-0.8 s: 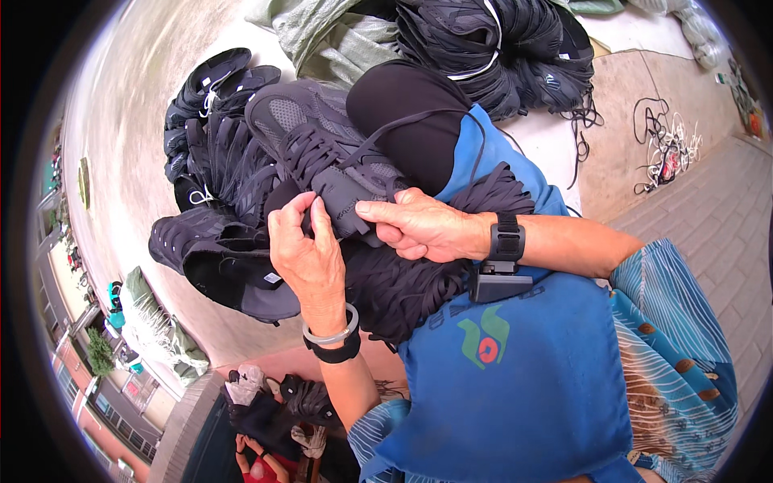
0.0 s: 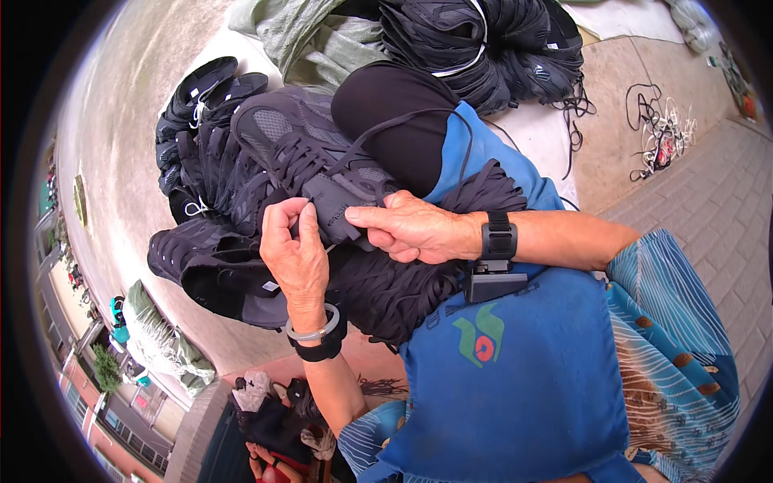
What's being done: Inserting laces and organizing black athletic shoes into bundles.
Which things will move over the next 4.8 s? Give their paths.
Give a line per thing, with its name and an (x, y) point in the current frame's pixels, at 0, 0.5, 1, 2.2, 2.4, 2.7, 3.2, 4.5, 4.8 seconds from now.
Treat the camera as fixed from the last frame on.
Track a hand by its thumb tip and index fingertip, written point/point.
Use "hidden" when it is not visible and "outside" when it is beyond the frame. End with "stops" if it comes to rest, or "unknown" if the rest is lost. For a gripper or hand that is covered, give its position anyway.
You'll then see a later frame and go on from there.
dark gray mesh athletic shoe: (307, 159) (306, 163) (307, 163) (299, 187) (299, 187) (299, 187) (299, 187) (295, 181) (299, 179)
flat dark gray shoelace: (348, 150) (347, 153) (348, 151) (357, 199) (391, 216) (422, 170) (366, 172) (321, 178) (322, 163)
left hand: (308, 204)/(304, 206) (304, 205)/(295, 197) (304, 196)/(300, 195) (500, 247)/(517, 231) (633, 333)/(655, 315) (573, 295)/(578, 284) (336, 234)/(343, 223) (307, 197)/(302, 194) (310, 187)/(307, 185)
right hand: (349, 214)/(380, 229) (349, 211)/(380, 230) (352, 221)/(369, 246) (342, 166)/(376, 180) (340, 207)/(364, 197) (615, 187)/(595, 171) (406, 166)/(406, 144) (338, 182)/(329, 164) (343, 181)/(373, 178)

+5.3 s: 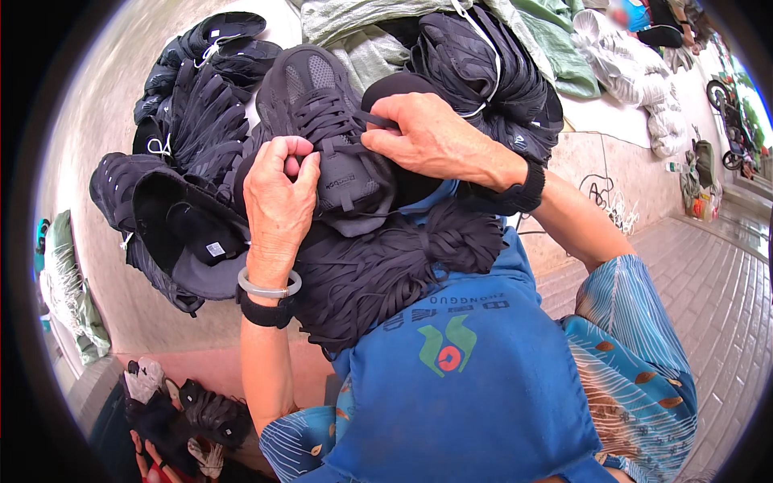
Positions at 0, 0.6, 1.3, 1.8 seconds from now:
flat dark gray shoelace: (356, 123) (333, 138) (338, 135) (332, 137)
right hand: (371, 142)/(389, 136) (344, 152)/(348, 136) (349, 151)/(373, 146) (352, 168)/(355, 156)

